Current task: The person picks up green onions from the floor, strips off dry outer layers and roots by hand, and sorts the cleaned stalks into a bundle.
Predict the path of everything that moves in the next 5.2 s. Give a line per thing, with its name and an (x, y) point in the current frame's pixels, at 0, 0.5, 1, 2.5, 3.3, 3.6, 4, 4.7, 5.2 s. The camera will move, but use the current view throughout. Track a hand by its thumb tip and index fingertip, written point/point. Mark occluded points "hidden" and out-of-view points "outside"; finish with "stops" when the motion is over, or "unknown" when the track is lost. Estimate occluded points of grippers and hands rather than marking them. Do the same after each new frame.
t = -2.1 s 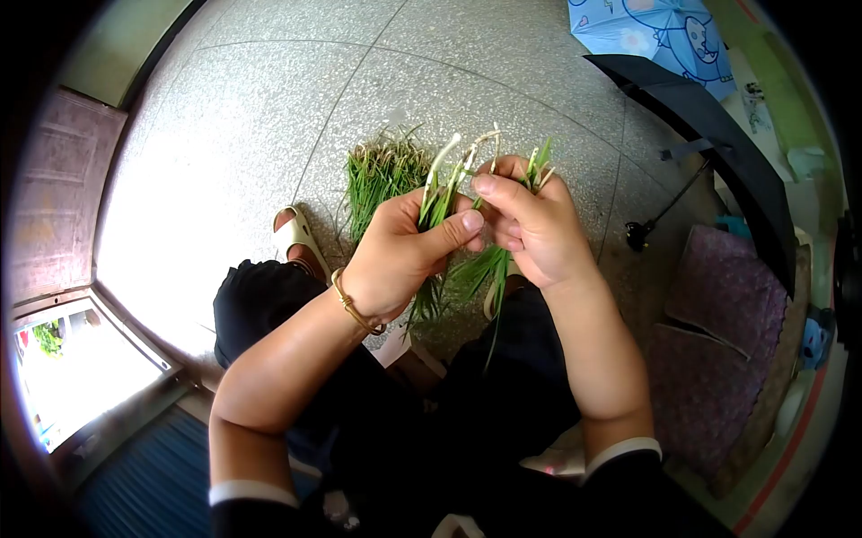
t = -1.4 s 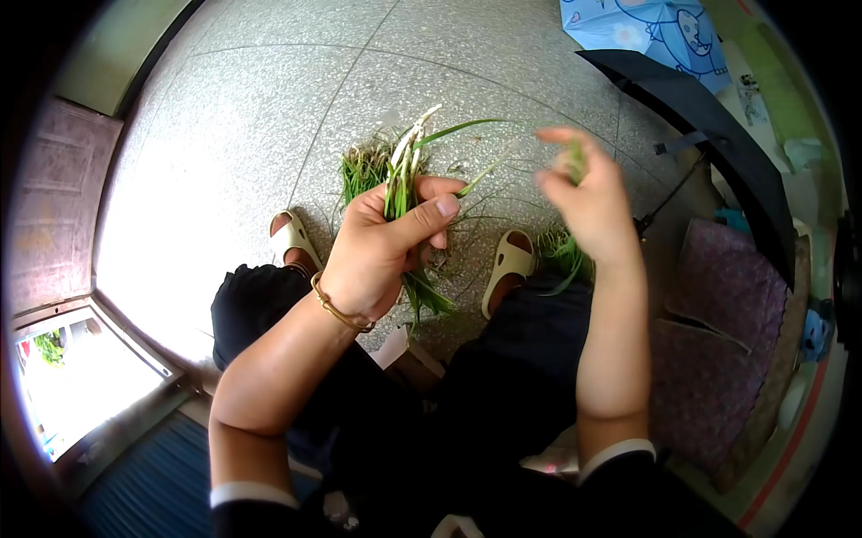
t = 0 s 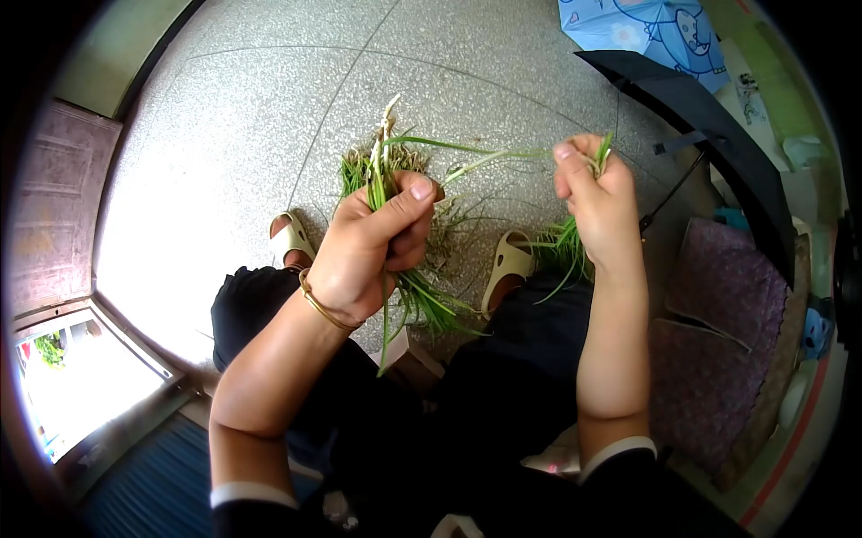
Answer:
bunch of untrimmed green onions: (381, 208) (378, 206) (402, 211) (404, 218) (394, 224) (396, 225) (403, 218) (389, 214) (408, 220)
bundle of cleaned green onions: (579, 222) (525, 226) (522, 225) (524, 228) (534, 228) (512, 232) (507, 235) (565, 213) (514, 239)
left hand: (422, 184)/(426, 201) (427, 183)/(439, 190) (454, 211)/(454, 195) (447, 204)/(449, 212) (426, 184)/(453, 200) (432, 189)/(454, 210) (450, 200)/(458, 224) (431, 187)/(446, 210) (455, 213)/(455, 219)
right hand: (565, 148)/(559, 159) (501, 176)/(495, 186) (500, 175)/(494, 188) (489, 193)/(484, 198) (494, 186)/(497, 193) (470, 199)/(465, 195) (484, 199)/(483, 209) (538, 170)/(538, 161) (486, 201)/(489, 209)

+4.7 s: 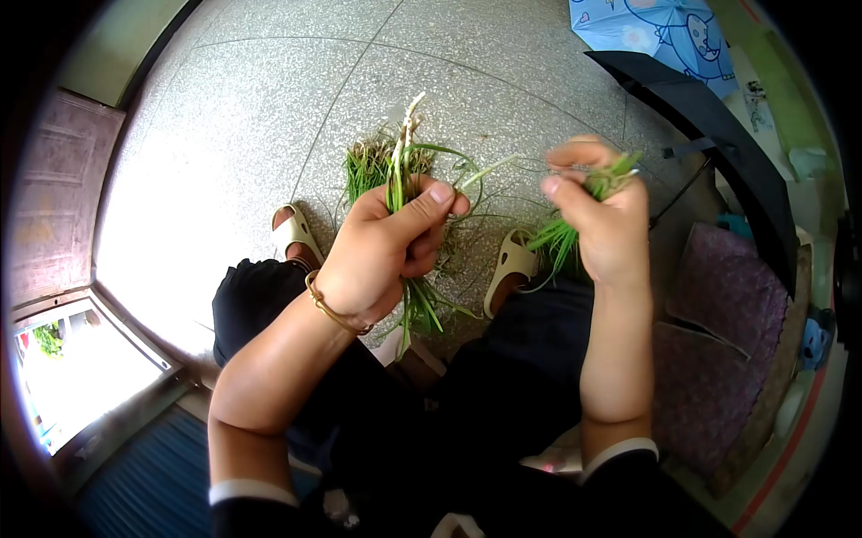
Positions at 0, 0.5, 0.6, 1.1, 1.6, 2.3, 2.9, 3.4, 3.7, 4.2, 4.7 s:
bunch of untrimmed green onions: (400, 213) (419, 219) (421, 222) (406, 209) (415, 213) (429, 217) (446, 220) (397, 217) (382, 205) (417, 205) (465, 233)
bundle of cleaned green onions: (579, 218) (528, 242) (524, 245) (586, 221) (518, 246) (643, 190) (526, 231) (537, 224) (578, 213) (568, 220) (568, 228)
left hand: (445, 186)/(459, 211) (469, 214)/(468, 220) (470, 217)/(468, 219) (456, 195)/(463, 212) (460, 192)/(470, 209) (477, 237)/(481, 195) (469, 230)/(484, 198) (407, 163)/(429, 178) (398, 155)/(419, 168) (464, 205)/(466, 193) (502, 262)/(510, 253)
right hand: (554, 173)/(554, 164) (501, 203)/(503, 211) (504, 202)/(507, 211) (571, 175)/(587, 189) (495, 191)/(481, 195) (723, 163)/(709, 146) (498, 188)/(486, 185) (549, 163)/(533, 163) (602, 150)/(588, 147) (623, 153)/(607, 147) (623, 147)/(610, 146)

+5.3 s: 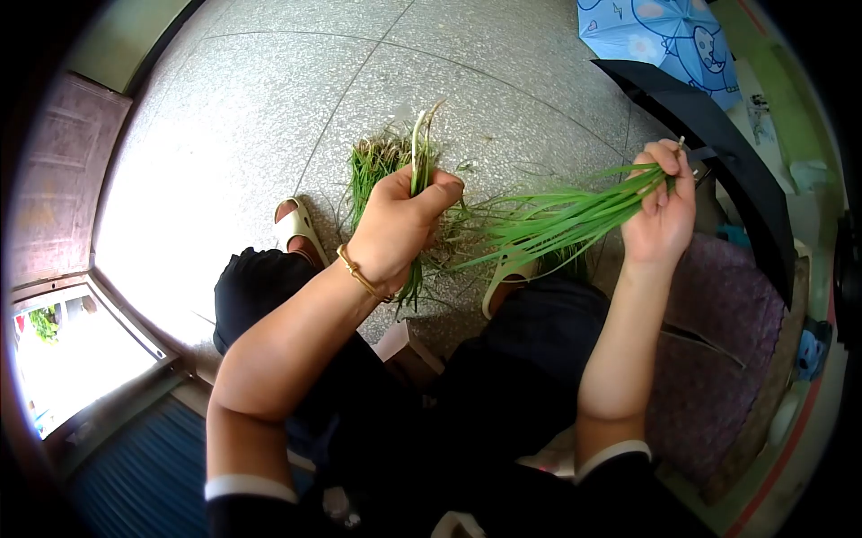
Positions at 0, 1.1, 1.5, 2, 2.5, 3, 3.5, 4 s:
bunch of untrimmed green onions: (419, 195) (446, 194) (452, 203) (419, 174) (449, 208) (451, 199) (492, 241) (420, 191)
bundle of cleaned green onions: (593, 213) (604, 222) (599, 237) (607, 224) (621, 213) (626, 209) (624, 209) (611, 220)
left hand: (456, 195)/(454, 195) (474, 206)/(474, 204) (496, 224)/(505, 207) (465, 182)/(469, 178) (486, 222)/(496, 209) (492, 214)/(496, 209) (515, 251)/(515, 247) (469, 195)/(467, 198)
right hand: (682, 153)/(678, 155) (698, 161)/(695, 159) (704, 165)/(698, 159) (708, 165)/(706, 167) (716, 173)/(716, 189) (716, 178)/(717, 196) (714, 177)/(714, 194) (695, 162)/(686, 161)

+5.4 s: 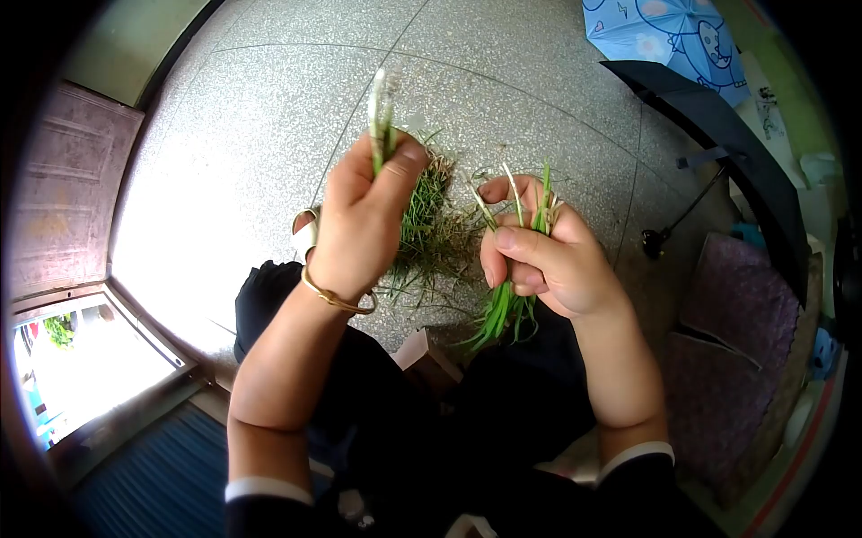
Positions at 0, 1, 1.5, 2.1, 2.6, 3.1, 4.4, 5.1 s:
bunch of untrimmed green onions: (382, 155) (423, 202) (430, 205) (456, 230) (439, 229) (443, 239) (436, 210) (463, 219)
bundle of cleaned green onions: (520, 262) (519, 255) (517, 238) (532, 242) (542, 235) (541, 235) (533, 229) (523, 236)
left hand: (416, 151)/(424, 159) (478, 207)/(469, 213) (479, 208)/(476, 217) (508, 247)/(487, 258) (454, 177)/(471, 201) (457, 177)/(476, 203) (462, 192)/(473, 162) (485, 226)/(487, 165)
right hand: (504, 231)/(483, 200) (476, 239)/(490, 232) (512, 186)/(497, 200) (516, 192)/(509, 197) (549, 171)/(532, 176) (554, 170)/(533, 168) (505, 183)/(506, 182) (492, 193)/(479, 189)

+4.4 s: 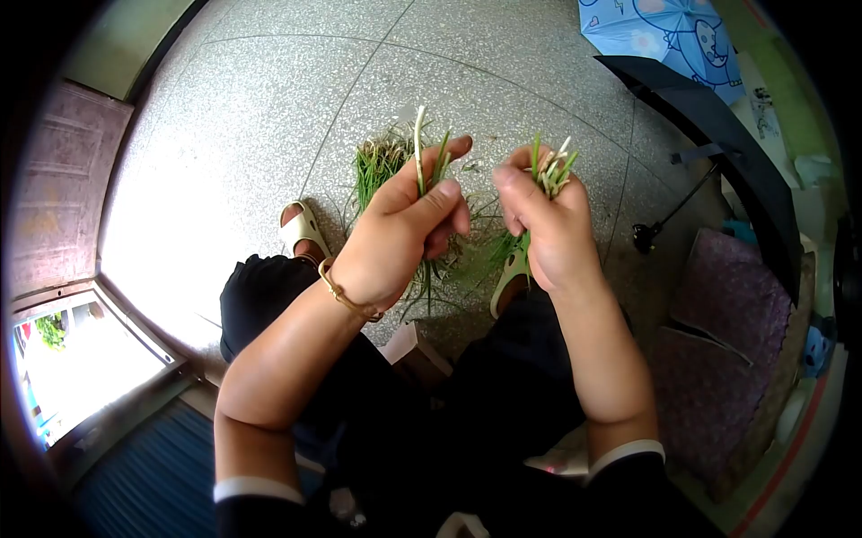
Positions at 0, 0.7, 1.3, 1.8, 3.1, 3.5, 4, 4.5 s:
bunch of untrimmed green onions: (426, 202) (453, 212) (453, 216) (433, 219) (519, 158) (486, 156) (455, 195) (461, 232)
bundle of cleaned green onions: (525, 222) (515, 229) (523, 231) (605, 226) (553, 221) (540, 224) (589, 192) (502, 224)
left hand: (453, 183)/(464, 153) (477, 219)/(478, 156) (482, 220)/(480, 163) (432, 151)/(492, 157) (458, 202)/(433, 191) (482, 122)/(487, 130) (463, 165)/(468, 169) (473, 205)/(473, 215)
right hand: (498, 175)/(499, 174) (484, 185)/(470, 180) (508, 183)/(496, 188) (665, 152)/(646, 152) (520, 185)/(526, 182) (501, 198)/(503, 195) (590, 132)/(594, 129) (498, 159)/(476, 146)

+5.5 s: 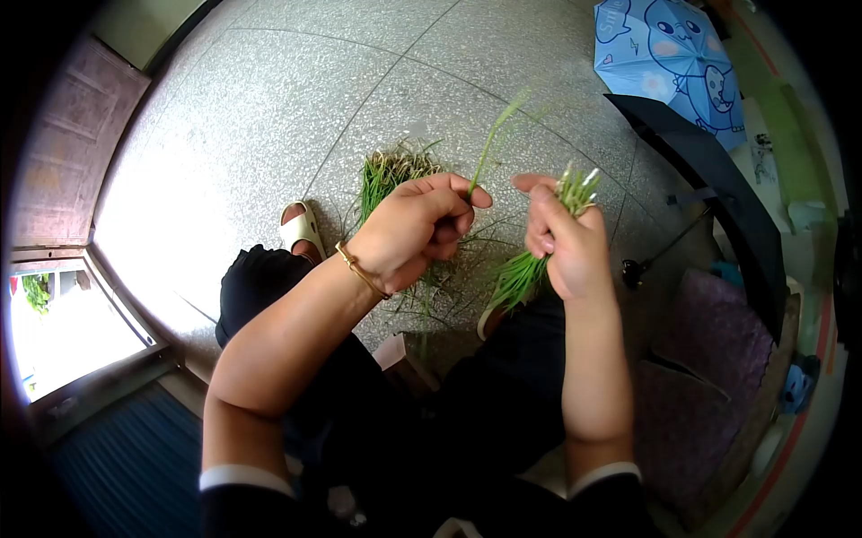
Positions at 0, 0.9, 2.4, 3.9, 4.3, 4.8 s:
bunch of untrimmed green onions: (470, 192) (438, 163) hidden hidden hidden hidden
bundle of cleaned green onions: (541, 249) (558, 248) (611, 242) (564, 274) (570, 257) (570, 257)
left hand: (464, 204)/(484, 203) (448, 176)/(447, 186) (422, 181)/(428, 174) (428, 322)/(418, 318) (446, 270)/(449, 265) (451, 248)/(451, 247)
right hand: (544, 186)/(521, 184) (650, 173)/(630, 185) (729, 225)/(714, 242) (555, 282)/(564, 275) (511, 262)/(513, 257) (532, 244)/(538, 238)

